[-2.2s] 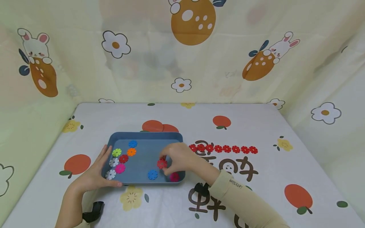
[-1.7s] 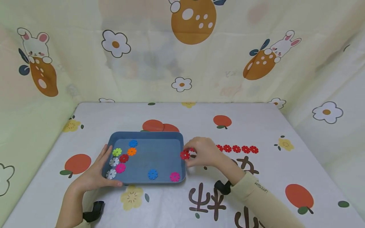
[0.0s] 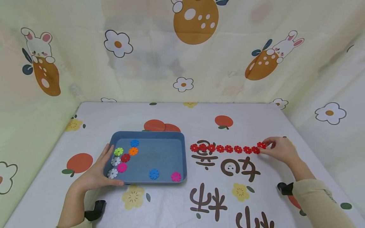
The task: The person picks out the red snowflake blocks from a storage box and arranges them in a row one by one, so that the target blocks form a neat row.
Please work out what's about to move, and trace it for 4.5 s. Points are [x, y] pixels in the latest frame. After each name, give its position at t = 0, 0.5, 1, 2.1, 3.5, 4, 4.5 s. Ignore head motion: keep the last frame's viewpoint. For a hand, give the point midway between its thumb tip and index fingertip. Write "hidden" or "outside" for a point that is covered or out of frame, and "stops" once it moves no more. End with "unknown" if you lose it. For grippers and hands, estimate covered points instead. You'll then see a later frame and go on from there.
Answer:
right hand: [265, 146] [267, 150] [267, 152] [252, 145] [177, 150] [157, 155] [141, 156]

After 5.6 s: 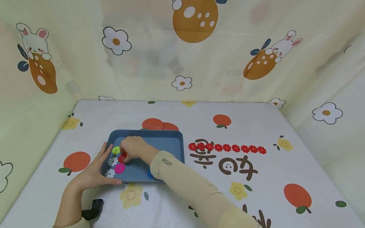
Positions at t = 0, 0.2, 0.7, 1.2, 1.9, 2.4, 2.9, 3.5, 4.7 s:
red snowflake block: [122, 158] [122, 157] [125, 155] [135, 150] [171, 145] [205, 145] [244, 144] [266, 146] [271, 150]
right hand: [131, 157] [131, 158] [134, 158] [144, 151] [176, 145] [211, 145] [248, 144] [268, 147] [273, 149]

